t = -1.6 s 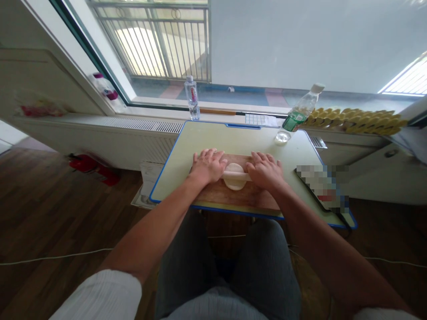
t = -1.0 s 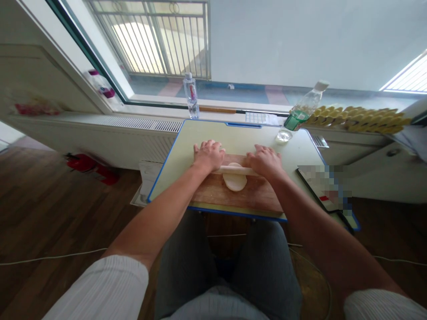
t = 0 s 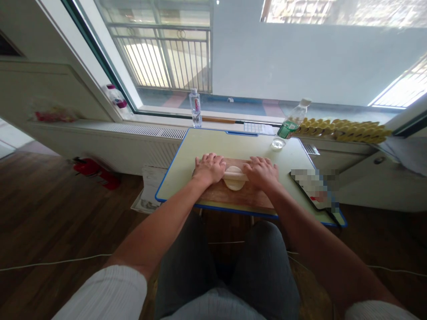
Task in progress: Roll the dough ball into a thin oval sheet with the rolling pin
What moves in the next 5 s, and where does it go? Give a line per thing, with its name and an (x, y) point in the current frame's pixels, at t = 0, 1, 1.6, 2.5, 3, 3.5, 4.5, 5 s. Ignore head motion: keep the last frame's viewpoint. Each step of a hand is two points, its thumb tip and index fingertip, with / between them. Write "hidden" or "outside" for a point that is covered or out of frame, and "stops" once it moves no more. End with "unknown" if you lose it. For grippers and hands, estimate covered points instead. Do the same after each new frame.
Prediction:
left hand: (224, 162)/(224, 160) (223, 146)/(221, 147) (225, 161)/(224, 158) (224, 168)/(223, 163) (225, 163)/(222, 155) stops
right hand: (247, 164)/(251, 157) (247, 148)/(252, 148) (249, 163)/(253, 160) (249, 172)/(254, 165) (248, 164)/(257, 157) (247, 161)/(255, 156) stops

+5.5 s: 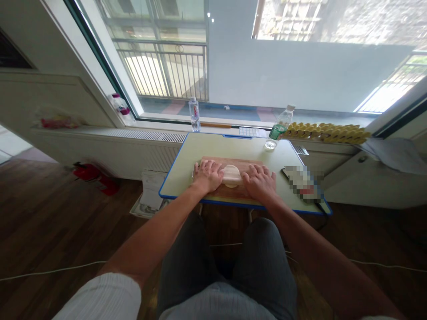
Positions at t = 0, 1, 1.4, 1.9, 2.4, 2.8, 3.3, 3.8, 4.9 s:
wooden rolling pin: (232, 179) (232, 171) (233, 173) (233, 174) (233, 173) (233, 170) (234, 172) (234, 181) (233, 177)
left hand: (223, 170)/(222, 165) (223, 153)/(221, 153) (223, 156)/(221, 156) (223, 163)/(221, 163) (223, 159)/(221, 158) (222, 153)/(220, 154) (223, 156)/(222, 157) (222, 175)/(221, 169) (223, 168)/(222, 163)
right hand: (245, 173)/(250, 165) (243, 157)/(249, 153) (243, 160)/(249, 155) (244, 166)/(249, 160) (243, 162)/(248, 158) (243, 154)/(248, 152) (244, 158)/(248, 157) (247, 177)/(250, 172) (246, 170)/(249, 165)

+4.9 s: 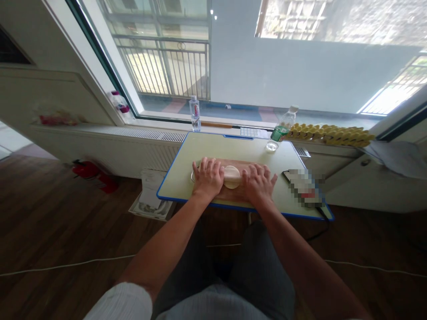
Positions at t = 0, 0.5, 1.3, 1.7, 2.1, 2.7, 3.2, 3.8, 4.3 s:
left hand: (222, 170)/(222, 165) (225, 167)/(223, 161) (226, 184)/(222, 170) (228, 167)/(225, 159) (228, 183)/(225, 168) (229, 189)/(227, 174) (230, 192)/(228, 177) (223, 189)/(222, 176) (226, 182)/(223, 170)
right hand: (246, 173)/(249, 167) (244, 169)/(249, 163) (242, 187)/(247, 175) (241, 167)/(247, 161) (241, 185)/(249, 171) (243, 189)/(250, 176) (243, 191)/(250, 177) (243, 193)/(251, 179) (243, 183)/(252, 172)

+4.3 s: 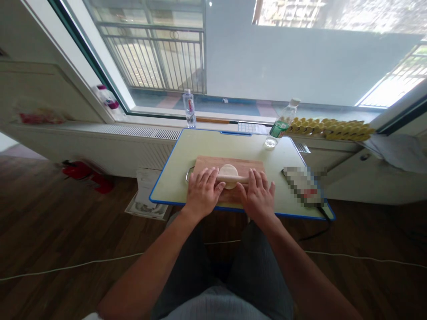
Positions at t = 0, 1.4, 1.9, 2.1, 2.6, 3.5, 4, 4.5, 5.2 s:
left hand: (222, 183)/(219, 169) (224, 192)/(218, 176) (223, 179)/(219, 166) (224, 201)/(219, 181) (225, 195)/(220, 176) (226, 190)/(222, 173) (226, 202)/(222, 182) (228, 189)/(224, 172) (229, 190)/(224, 173)
right hand: (240, 183)/(250, 171) (240, 189)/(249, 174) (239, 176)/(247, 166) (240, 198)/(250, 181) (239, 192)/(249, 177) (237, 195)/(251, 177) (238, 205)/(252, 185) (240, 190)/(251, 176) (241, 190)/(251, 176)

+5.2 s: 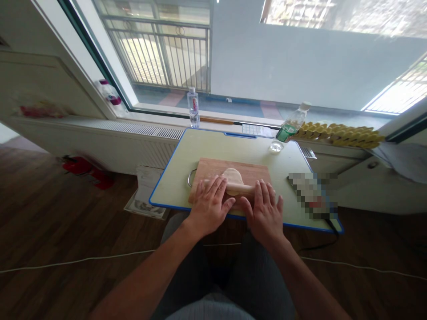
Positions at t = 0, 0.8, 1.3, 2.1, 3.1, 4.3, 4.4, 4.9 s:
wooden rolling pin: (238, 188) (238, 184) (238, 179) (237, 183) (238, 179) (237, 180) (237, 180) (236, 170)
left hand: (233, 196)/(228, 178) (233, 187)/(231, 173) (234, 178)/(231, 166) (232, 188)/(230, 173) (231, 178)/(230, 167) (231, 184)/(229, 170) (231, 182)/(229, 169) (231, 165)/(228, 158)
right hand: (245, 196)/(256, 182) (246, 189)/(256, 176) (248, 180)/(254, 170) (246, 188)/(255, 174) (246, 181)/(254, 169) (246, 182)/(252, 171) (245, 181)/(252, 169) (242, 164)/(248, 159)

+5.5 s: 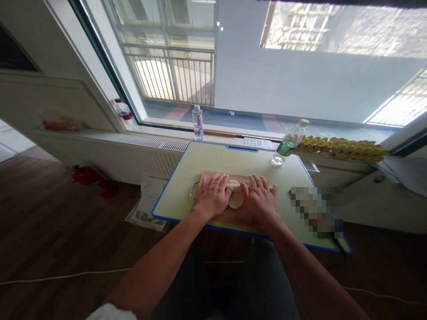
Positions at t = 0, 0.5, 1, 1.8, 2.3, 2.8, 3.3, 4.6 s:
left hand: (231, 188)/(229, 176) (231, 178)/(228, 172) (228, 171)/(226, 167) (226, 169)/(225, 165) (226, 163)/(225, 164) (225, 173)/(225, 170) (226, 174)/(226, 172) (226, 163)/(226, 166)
right hand: (244, 184)/(250, 176) (242, 175)/(245, 175) (243, 173)/(247, 169) (243, 169)/(249, 167) (244, 165)/(249, 166) (246, 171)/(251, 167) (245, 174)/(250, 169) (245, 165)/(250, 165)

